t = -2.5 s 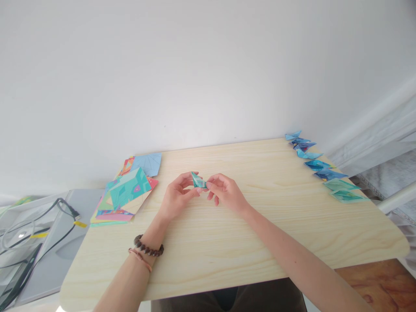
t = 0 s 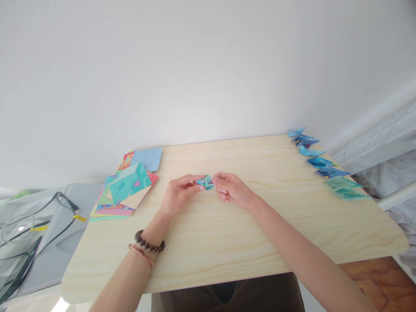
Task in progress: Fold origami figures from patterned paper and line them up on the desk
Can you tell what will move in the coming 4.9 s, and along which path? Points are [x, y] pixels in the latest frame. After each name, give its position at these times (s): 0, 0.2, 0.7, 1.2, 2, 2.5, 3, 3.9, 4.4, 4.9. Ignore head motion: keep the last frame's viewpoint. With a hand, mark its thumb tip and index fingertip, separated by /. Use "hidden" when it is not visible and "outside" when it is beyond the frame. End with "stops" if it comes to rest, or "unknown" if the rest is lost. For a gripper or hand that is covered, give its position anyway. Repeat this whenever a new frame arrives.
left hand: [204, 188]/[204, 178] [202, 186]/[203, 178] [202, 186]/[203, 182] [204, 185]/[205, 182] [206, 190]/[204, 187] [206, 192]/[205, 188] [207, 191]/[207, 186] [210, 193]/[208, 197] [206, 187]/[206, 190] [206, 186]/[206, 188]
right hand: [213, 180]/[217, 185] [211, 182]/[212, 181] [209, 183]/[209, 184] [208, 184]/[207, 182] [208, 184]/[209, 186] [209, 184]/[208, 185] [210, 179]/[210, 180] [209, 180]/[209, 183] [210, 182]/[211, 187] [212, 178]/[210, 183]

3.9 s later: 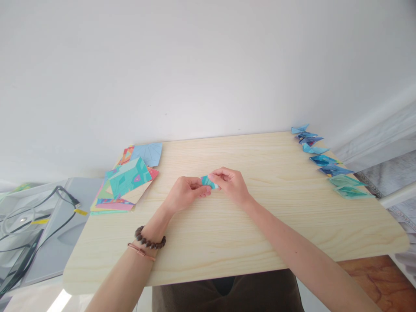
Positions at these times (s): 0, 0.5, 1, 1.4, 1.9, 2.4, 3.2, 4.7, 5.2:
teal patterned origami paper: [209, 181] [203, 175] [203, 173] [206, 177] [207, 182] [207, 190] [203, 179] stops
left hand: [211, 189]/[209, 193] [207, 183]/[207, 186] [207, 182]/[207, 184] [207, 183]/[205, 190] [206, 181]/[206, 186] [207, 185]/[203, 192] [202, 178]/[205, 178] [200, 180]/[198, 172] [199, 181]/[199, 175]
right hand: [210, 176]/[210, 179] [211, 178]/[212, 183] [214, 174]/[211, 179] [213, 176]/[212, 179] [210, 182]/[217, 190] [210, 184]/[221, 193] [213, 182]/[213, 182] [219, 175]/[216, 173] [217, 177]/[214, 176]

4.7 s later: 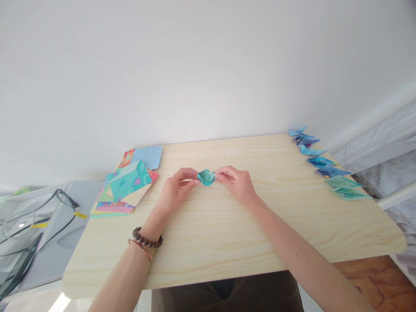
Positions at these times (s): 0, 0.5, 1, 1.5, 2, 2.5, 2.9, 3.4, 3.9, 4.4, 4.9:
left hand: [199, 182]/[197, 174] [198, 183]/[199, 178] [193, 178]/[192, 174] [196, 179]/[196, 177] [201, 184]/[196, 176] [205, 190]/[202, 181] [202, 188]/[202, 186] [203, 187]/[202, 184] [203, 188]/[201, 181] [205, 188]/[200, 182] [202, 188]/[198, 178]
right hand: [218, 177]/[215, 175] [216, 180]/[213, 178] [220, 176]/[219, 175] [211, 187]/[215, 174] [209, 185]/[212, 180] [211, 187]/[214, 182] [213, 182]/[213, 185] [213, 182]/[211, 186] [210, 190]/[211, 190] [211, 188]/[211, 189] [211, 190]/[213, 192]

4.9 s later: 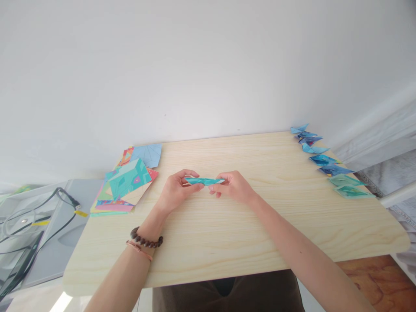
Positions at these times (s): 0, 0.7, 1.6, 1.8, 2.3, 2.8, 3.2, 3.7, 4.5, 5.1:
teal patterned origami paper: [205, 181] [202, 179] [206, 167] [208, 167] [207, 173] [207, 171] [208, 170] [206, 164] [203, 167] [201, 163]
left hand: [202, 187]/[198, 177] [198, 180]/[200, 181] [205, 171]/[206, 171] [206, 170]/[206, 171] [206, 176]/[201, 178] [201, 171]/[205, 170] [202, 172]/[205, 173] [200, 167]/[201, 165] [196, 163]/[202, 171] [197, 162]/[201, 161]
right hand: [211, 188]/[213, 191] [210, 182]/[208, 182] [213, 167]/[213, 167] [211, 171]/[214, 169] [214, 175]/[214, 173] [214, 174]/[215, 173] [213, 173]/[213, 172] [213, 168]/[214, 166] [214, 164]/[212, 169] [215, 165]/[210, 164]

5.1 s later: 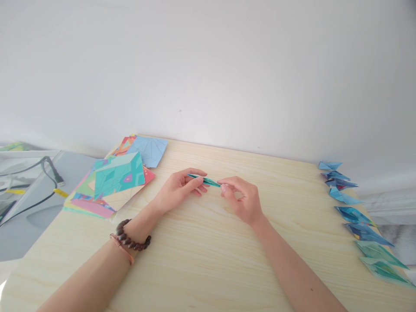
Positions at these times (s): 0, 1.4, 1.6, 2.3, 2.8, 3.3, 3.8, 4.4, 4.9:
teal patterned origami paper: [208, 181] [208, 190] [210, 189] [209, 189] [210, 191] [209, 191] [208, 190] stops
left hand: [205, 180]/[208, 176] [204, 187]/[209, 187] [204, 189]/[209, 187] [204, 193]/[209, 190] [203, 194]/[208, 191] [202, 193]/[205, 192] [203, 193]/[205, 191] [204, 194]/[208, 191] [203, 183]/[207, 180]
right hand: [224, 189]/[219, 185] [219, 193]/[212, 190] [218, 193]/[211, 190] [214, 192]/[210, 190] [218, 192]/[214, 191] [214, 194]/[212, 193] [214, 194]/[212, 193] [213, 194]/[210, 192] [219, 191]/[217, 186]

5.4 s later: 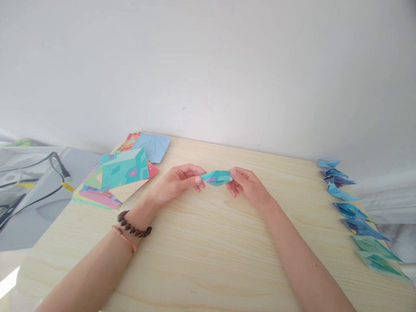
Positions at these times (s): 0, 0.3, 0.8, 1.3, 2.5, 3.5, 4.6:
teal patterned origami paper: [217, 178] [216, 185] [210, 174] [211, 173] [210, 179] [210, 179] [213, 185]
left hand: [202, 180]/[205, 175] [203, 186]/[203, 183] [200, 175]/[201, 167] [199, 174]/[197, 170] [200, 178]/[200, 179] [199, 183]/[197, 176] [204, 187]/[206, 179]
right hand: [232, 172]/[231, 183] [229, 177]/[229, 188] [225, 178]/[222, 176] [227, 176]/[225, 173] [223, 180]/[218, 179] [223, 180]/[221, 173] [225, 188]/[224, 179]

